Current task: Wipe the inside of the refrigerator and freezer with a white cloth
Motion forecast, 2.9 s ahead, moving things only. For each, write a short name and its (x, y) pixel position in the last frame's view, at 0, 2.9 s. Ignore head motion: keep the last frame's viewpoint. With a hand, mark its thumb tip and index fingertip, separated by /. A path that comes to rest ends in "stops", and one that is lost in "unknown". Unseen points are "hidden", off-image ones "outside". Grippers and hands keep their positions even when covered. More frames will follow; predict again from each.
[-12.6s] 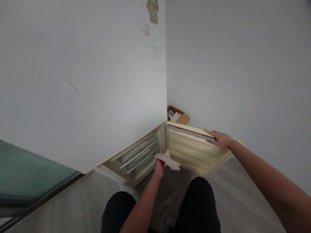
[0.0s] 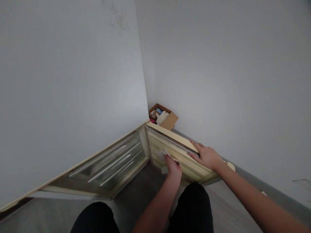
white cloth: (163, 159) outside
refrigerator door with cream ribbed lining: (181, 157) (159, 193)
left hand: (168, 154)/(173, 149) outside
right hand: (191, 153)/(191, 140) (164, 191)/(177, 170)

